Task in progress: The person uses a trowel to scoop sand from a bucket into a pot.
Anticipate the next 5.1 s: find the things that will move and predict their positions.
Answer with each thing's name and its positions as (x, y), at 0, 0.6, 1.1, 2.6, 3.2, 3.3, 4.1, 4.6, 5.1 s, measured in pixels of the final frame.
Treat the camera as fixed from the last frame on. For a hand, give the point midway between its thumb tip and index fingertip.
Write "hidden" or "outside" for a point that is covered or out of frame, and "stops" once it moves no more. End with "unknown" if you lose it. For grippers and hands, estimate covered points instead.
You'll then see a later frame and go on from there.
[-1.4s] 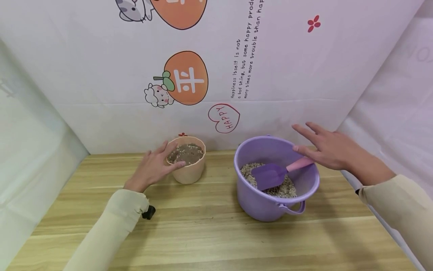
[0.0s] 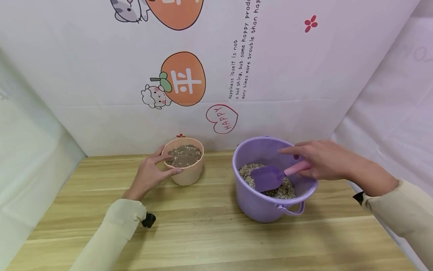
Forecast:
purple trowel with pink handle: (279, 175) (279, 176) (280, 177) (295, 173) (297, 175) (298, 175) (296, 176) stops
peach plastic flower pot: (184, 161) (184, 161) (185, 160) (190, 170) (193, 177) (194, 178) (197, 189) (197, 195) (197, 195)
left hand: (182, 164) (181, 166) (179, 169) (181, 180) (181, 188) (181, 190) (181, 201) (212, 176) (234, 173)
right hand: (293, 163) (293, 173) (292, 179) (307, 175) (309, 177) stops

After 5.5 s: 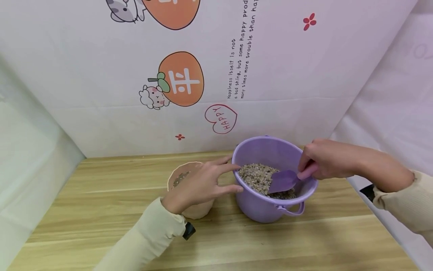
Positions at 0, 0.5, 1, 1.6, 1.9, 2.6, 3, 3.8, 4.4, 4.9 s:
purple trowel with pink handle: (292, 178) (290, 178) (288, 178) (284, 178) (283, 177) (282, 177) (282, 177) (278, 178) (275, 177) (274, 177)
right hand: (307, 180) (302, 181) (300, 180) (293, 179) (294, 179) (291, 179) (291, 178) stops

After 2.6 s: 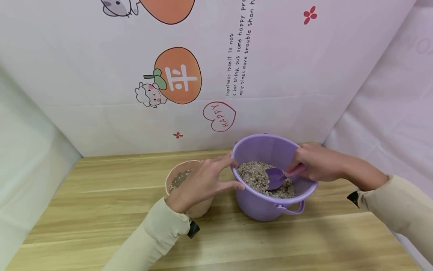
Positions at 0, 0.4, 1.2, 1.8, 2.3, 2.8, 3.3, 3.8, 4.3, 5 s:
purple trowel with pink handle: (282, 175) (281, 175) (278, 177) (275, 176) (274, 175) (272, 174) (272, 173) (270, 172) stops

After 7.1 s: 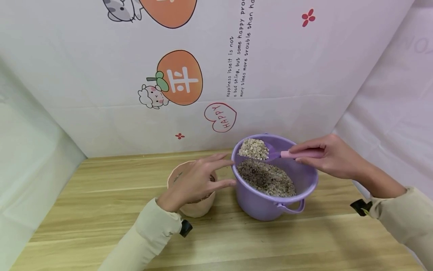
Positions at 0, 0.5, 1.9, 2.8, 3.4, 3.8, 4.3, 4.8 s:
purple trowel with pink handle: (277, 154) (272, 152) (251, 154) (231, 159) (224, 164) (220, 166) stops
left hand: (240, 173) (220, 183) (183, 192) (177, 196) stops
right hand: (298, 159) (294, 157) (273, 157) (250, 161) (239, 165) (236, 166) (233, 167) (231, 167)

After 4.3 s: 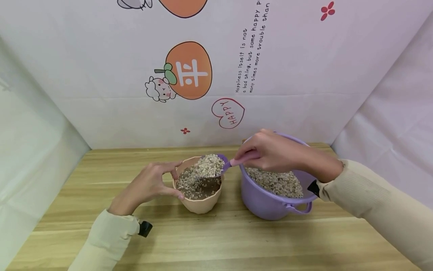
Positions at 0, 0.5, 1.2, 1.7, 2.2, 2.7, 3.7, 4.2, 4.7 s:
purple trowel with pink handle: (227, 164) (228, 164) (231, 164) (234, 157) (251, 147) (278, 141) (298, 162) (306, 171) (308, 173)
left hand: (183, 192) (184, 192) (184, 192) (184, 192) (187, 189) (203, 173) (242, 168) (254, 173) (256, 174)
right hand: (242, 166) (241, 165) (245, 166) (249, 160) (266, 152) (296, 145) (312, 165) (319, 172) (321, 173)

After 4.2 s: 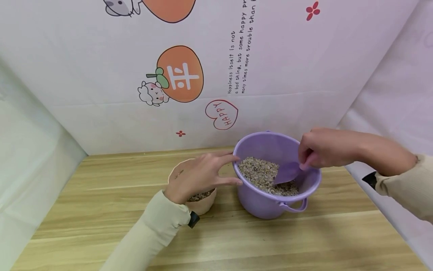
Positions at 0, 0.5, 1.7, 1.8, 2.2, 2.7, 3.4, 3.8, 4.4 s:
purple trowel with pink handle: (297, 169) (299, 170) (290, 174) (290, 174) (288, 173) (286, 173) (284, 173) (281, 172) (280, 172)
right hand: (310, 170) (312, 171) (302, 176) (301, 175) (299, 175) (297, 176) (294, 174) stops

